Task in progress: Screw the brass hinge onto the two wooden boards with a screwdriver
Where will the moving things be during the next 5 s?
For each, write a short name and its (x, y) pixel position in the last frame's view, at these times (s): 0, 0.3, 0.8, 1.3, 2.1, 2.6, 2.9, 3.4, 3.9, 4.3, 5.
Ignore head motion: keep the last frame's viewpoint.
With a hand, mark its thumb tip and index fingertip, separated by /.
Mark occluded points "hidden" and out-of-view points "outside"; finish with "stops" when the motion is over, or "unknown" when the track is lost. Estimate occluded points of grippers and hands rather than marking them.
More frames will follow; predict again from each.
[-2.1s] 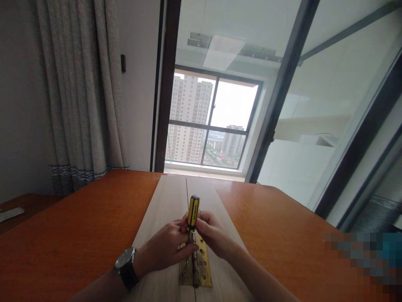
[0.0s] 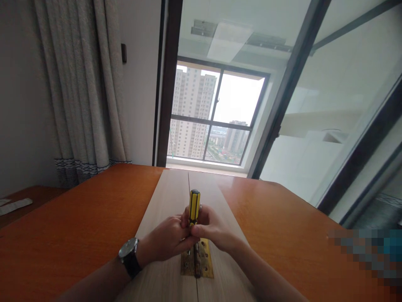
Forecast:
yellow and black screwdriver: (193, 217) (195, 217) (193, 215) (194, 215) (195, 213) (195, 209) (192, 208) (193, 211) (195, 210) (193, 211) (196, 207)
left hand: (198, 238)/(196, 241) (198, 240)/(194, 243) (199, 240)/(190, 245) (200, 241)/(190, 245) (202, 238)/(191, 246) (200, 238)/(189, 245) (198, 237)/(186, 245) (196, 236)/(186, 246) (195, 236)/(188, 246) (196, 231)/(191, 242) (199, 237)/(190, 242)
right hand: (194, 234)/(185, 224) (194, 232)/(189, 223) (193, 222)/(187, 224) (197, 226)/(188, 220) (186, 219)/(185, 206) (188, 217)/(183, 207) (190, 215)/(188, 197) (193, 212)/(189, 200) (188, 217)/(187, 205) (192, 213)/(190, 197) (190, 211)/(189, 200)

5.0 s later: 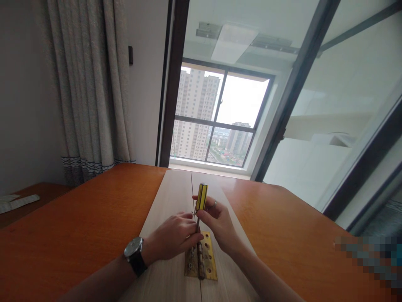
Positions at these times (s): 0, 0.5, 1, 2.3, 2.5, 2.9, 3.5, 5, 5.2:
left hand: (203, 238)/(194, 243) (202, 237)/(193, 242) (202, 238)/(193, 243) (202, 239)/(190, 245) (203, 240)/(192, 246) (202, 240)/(191, 246) (203, 242)/(190, 249) (202, 244)/(187, 252) (202, 245)/(188, 253)
right hand: (195, 212)/(193, 201) (202, 210)/(195, 202) (196, 213)/(193, 208) (193, 214)/(194, 199) (194, 212)/(197, 192) (200, 208)/(193, 203) (193, 216)/(195, 195) (201, 214)/(199, 195) (203, 216)/(203, 193)

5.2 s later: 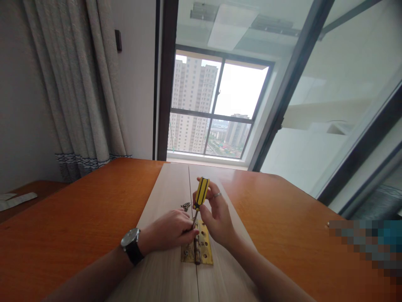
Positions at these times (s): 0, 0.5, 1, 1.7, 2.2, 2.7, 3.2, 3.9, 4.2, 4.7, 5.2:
yellow and black screwdriver: (199, 202) (193, 203) (191, 209) (192, 207) (191, 209) (193, 211) (194, 207) stops
left hand: (198, 232)/(185, 240) (196, 232)/(183, 239) (199, 231)/(188, 235) (198, 225)/(192, 234) (199, 225)/(191, 236) (202, 229)/(192, 240) (201, 223)/(190, 238) (203, 224)/(190, 238) (202, 224)/(191, 238) stops
right hand: (199, 205)/(198, 183) (189, 208)/(194, 179) (194, 212)/(185, 183) (191, 218)/(188, 204) (195, 213)/(183, 207) (195, 215)/(188, 211) (193, 220)/(184, 202) (194, 213)/(186, 204) (194, 212)/(184, 195) (190, 215)/(187, 207) (194, 214)/(185, 200)

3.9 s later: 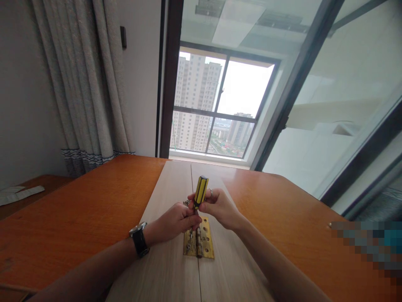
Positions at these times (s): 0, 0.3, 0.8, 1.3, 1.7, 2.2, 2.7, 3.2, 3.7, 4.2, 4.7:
right hand: (197, 209)/(189, 200) (197, 207)/(187, 191) (193, 211)/(190, 203) (197, 210)/(188, 197) (191, 212)/(191, 195) (196, 210)/(189, 198) (196, 208)/(189, 188) (192, 210)/(189, 195) (195, 211)/(188, 196) (195, 207)/(188, 186) (194, 205)/(188, 194)

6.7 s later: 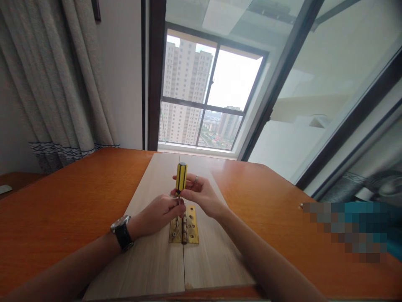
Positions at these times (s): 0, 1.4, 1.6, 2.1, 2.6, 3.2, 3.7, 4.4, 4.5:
yellow and black screwdriver: (180, 189) (186, 186) (189, 183) (197, 171) (197, 171) (196, 172) (194, 173) (177, 195) (176, 195)
left hand: (186, 205)/(179, 220) (174, 224)/(172, 224) (175, 220)/(172, 220) (169, 194)/(170, 197) (163, 190)/(160, 195) (163, 194)/(167, 196) (162, 192)/(170, 191) (167, 192)/(175, 188) (166, 192)/(176, 188)
right hand: (180, 194)/(175, 183) (188, 186)/(180, 175) (191, 182)/(184, 170) (197, 169)/(196, 165) (195, 172)/(195, 167) (193, 173)/(193, 168) (191, 174)/(190, 168) (173, 197)/(172, 187) (173, 197)/(172, 187)

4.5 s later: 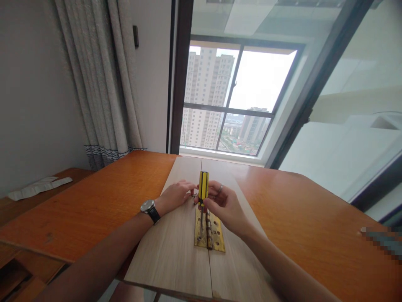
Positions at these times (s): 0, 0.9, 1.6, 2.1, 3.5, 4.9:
yellow and black screwdriver: (203, 198) (205, 206) (209, 214) (213, 211) (213, 206) (214, 204)
right hand: (200, 200)/(198, 190) (199, 215)/(201, 191) (204, 227)/(202, 220) (227, 210)/(202, 192) (223, 189)/(207, 193) (221, 185)/(207, 190)

